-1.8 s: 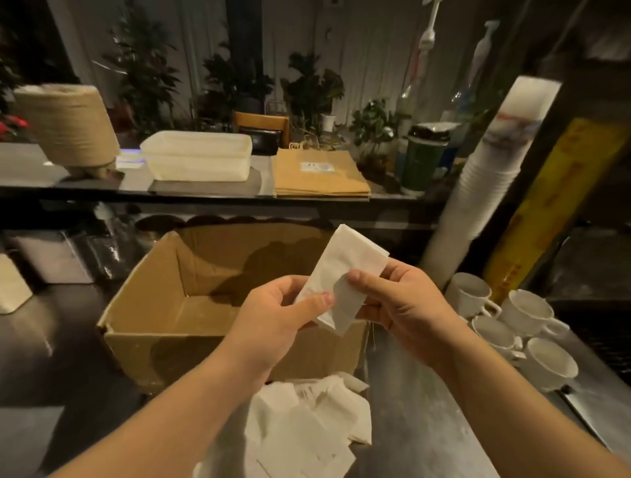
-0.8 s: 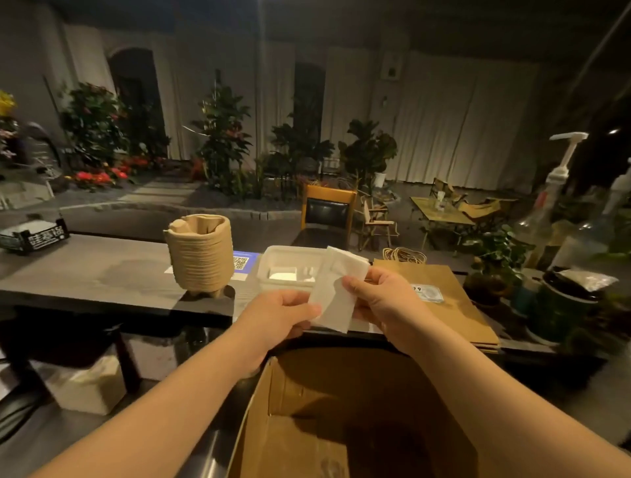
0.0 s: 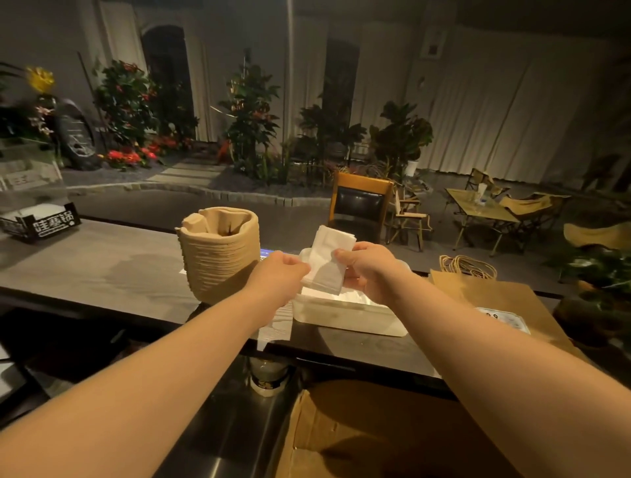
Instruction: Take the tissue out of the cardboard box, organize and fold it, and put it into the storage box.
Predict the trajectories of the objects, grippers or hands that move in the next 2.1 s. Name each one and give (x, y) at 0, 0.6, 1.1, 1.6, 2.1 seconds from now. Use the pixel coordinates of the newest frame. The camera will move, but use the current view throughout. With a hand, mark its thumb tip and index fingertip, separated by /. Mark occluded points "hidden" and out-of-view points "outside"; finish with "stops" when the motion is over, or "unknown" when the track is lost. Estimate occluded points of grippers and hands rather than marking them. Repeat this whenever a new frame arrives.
stack of folded white tissues: (328, 259) (319, 282) (317, 283) (317, 283) hidden
left hand: (306, 263)/(305, 262) (291, 261)/(296, 257) (293, 259)/(298, 261) (324, 333)/(334, 342) outside
right hand: (334, 255)/(336, 254) (328, 287)/(335, 287) (343, 264)/(342, 268) (374, 325)/(371, 322) outside

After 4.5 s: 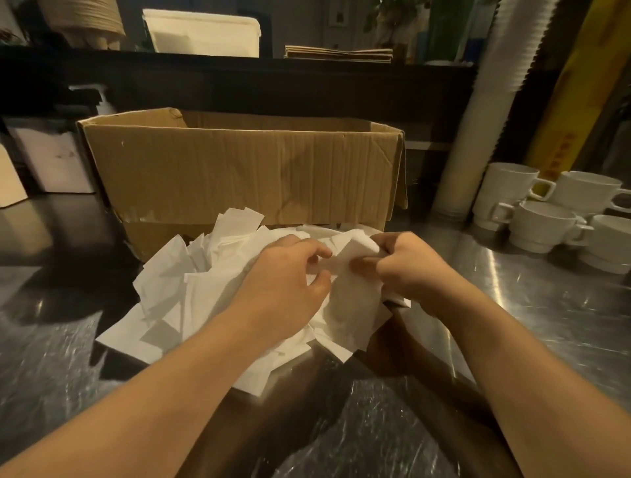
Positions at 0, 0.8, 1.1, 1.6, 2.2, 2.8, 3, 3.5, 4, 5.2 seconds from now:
stack of folded white tissues: (350, 261) (341, 250) (341, 258) (337, 262) (318, 266) (314, 263) (318, 264) (321, 263) (310, 267) (307, 277)
left hand: (330, 265)/(332, 248) (335, 218)/(350, 243) (346, 263)/(341, 258) (332, 246)/(353, 261) (305, 252)/(329, 251) (304, 243)/(319, 243) (309, 245)/(323, 241) (308, 242)/(327, 236) (302, 229)/(339, 238) (312, 222)/(355, 253)
right hand: (352, 262)/(355, 246) (368, 217)/(351, 212) (372, 212)/(366, 209) (367, 214)/(359, 210) (382, 205)/(373, 203) (402, 211)/(396, 212) (376, 198)/(370, 207) (357, 211)/(356, 221) (370, 216)/(367, 225) (368, 219)/(363, 217)

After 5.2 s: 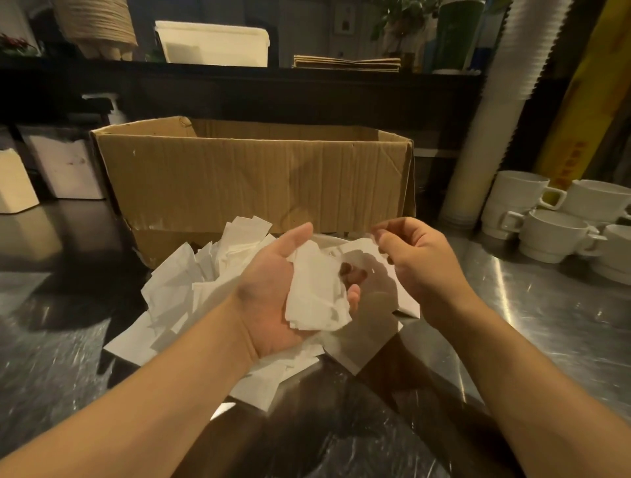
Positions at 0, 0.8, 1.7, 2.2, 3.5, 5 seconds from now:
stack of folded white tissues: (317, 288) (325, 295) (326, 296) (308, 283) (301, 280) (303, 282)
left hand: (322, 232)/(365, 264) (343, 256)/(358, 265) (331, 231)/(368, 266) (308, 225)/(348, 250) (305, 234)/(336, 253) (307, 237)/(337, 254)
right hand: (378, 228)/(372, 226) (365, 235)/(358, 235) (358, 240)/(352, 249) (391, 232)/(385, 233) (371, 254)/(373, 248) (389, 233)/(392, 228)

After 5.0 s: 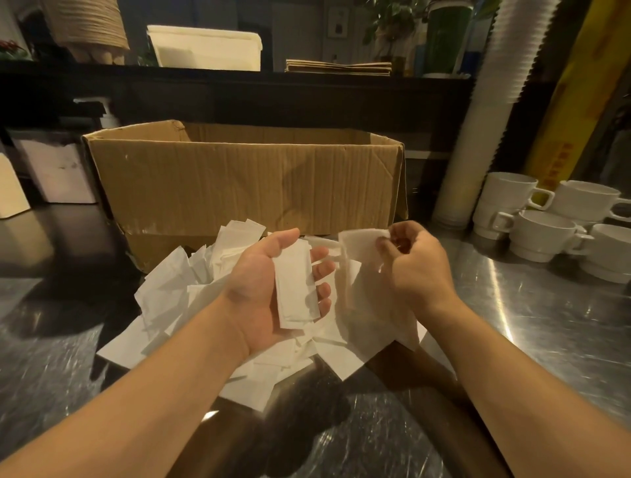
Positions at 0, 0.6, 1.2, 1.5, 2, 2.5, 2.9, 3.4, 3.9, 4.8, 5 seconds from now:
stack of folded white tissues: (296, 284) (311, 289) (294, 282) stops
folded white tissue: (367, 268) (329, 286) hidden hidden hidden hidden hidden hidden hidden hidden hidden
left hand: (300, 239)/(330, 256) (297, 226)/(344, 252) (298, 235)/(329, 253) stops
right hand: (381, 235)/(384, 230) (333, 246)/(337, 259) (384, 266)/(370, 247) (356, 288)/(359, 272) (373, 233)/(369, 230) (389, 290)/(351, 251) (373, 257)/(363, 232) (364, 290)/(359, 238) (361, 292)/(354, 247) (367, 292)/(362, 254) (364, 287)/(369, 255)

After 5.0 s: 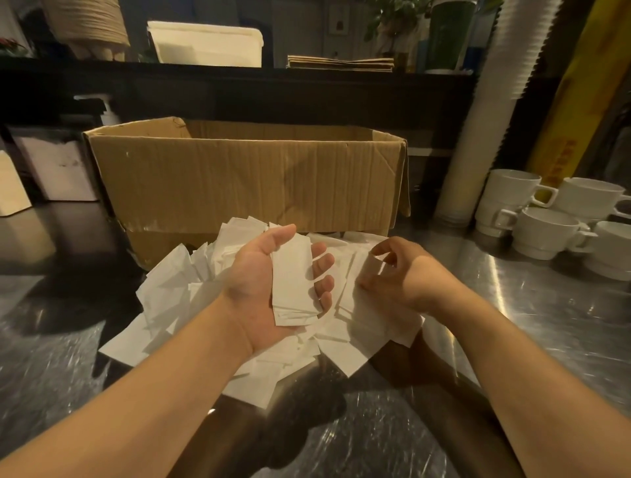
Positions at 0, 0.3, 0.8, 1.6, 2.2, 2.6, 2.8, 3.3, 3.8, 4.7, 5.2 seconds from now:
stack of folded white tissues: (294, 280) (294, 280) (293, 276) (317, 308) (318, 310) (318, 310) (318, 310) (320, 303) (316, 315) (300, 284) (300, 286)
folded white tissue: (365, 290) (368, 290) (370, 273) (323, 303) hidden hidden hidden hidden hidden hidden hidden
left hand: (299, 235)/(329, 251) (300, 235)/(331, 251) (301, 231)/(328, 246) (352, 259)/(366, 274) (351, 290)/(361, 278) (355, 293)/(362, 279) (355, 292)/(365, 286) (325, 227)/(375, 272) (360, 265)/(375, 288) (294, 224)/(348, 253) (305, 232)/(347, 258)
right hand: (367, 285)/(372, 253) (366, 284)/(372, 255) (374, 244)/(368, 243) (338, 258)/(323, 250) (330, 261)/(330, 253) (334, 260)/(336, 260) (339, 253)/(339, 253) (343, 255)/(339, 255) (333, 257)/(330, 245) (297, 329)/(297, 306) (318, 274)/(322, 267)

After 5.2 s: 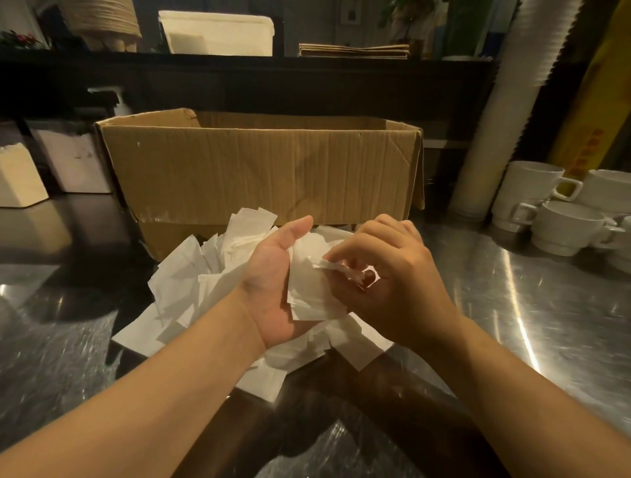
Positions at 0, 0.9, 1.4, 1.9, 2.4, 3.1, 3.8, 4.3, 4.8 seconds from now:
stack of folded white tissues: (310, 278) (310, 277) (309, 277) (310, 276) (306, 275) (307, 275) (298, 266) (301, 269) (303, 271)
unfolded white tissue: hidden hidden hidden hidden (399, 290) (398, 290) (433, 383) stops
left hand: (316, 223)/(359, 250) (317, 224)/(360, 249) (321, 231)/(357, 249) (293, 220)/(345, 246) (304, 225)/(339, 244) (310, 227)/(343, 246) (298, 216)/(332, 233) (302, 221)/(334, 237) (309, 224)/(340, 240)
right hand: (329, 266)/(333, 259) (315, 300)/(311, 285) (310, 297)/(313, 290) (349, 248)/(339, 258) (388, 242)/(412, 227) (396, 239)/(384, 241) (389, 242)/(388, 235) (388, 245)/(395, 239) (395, 336)/(390, 315)

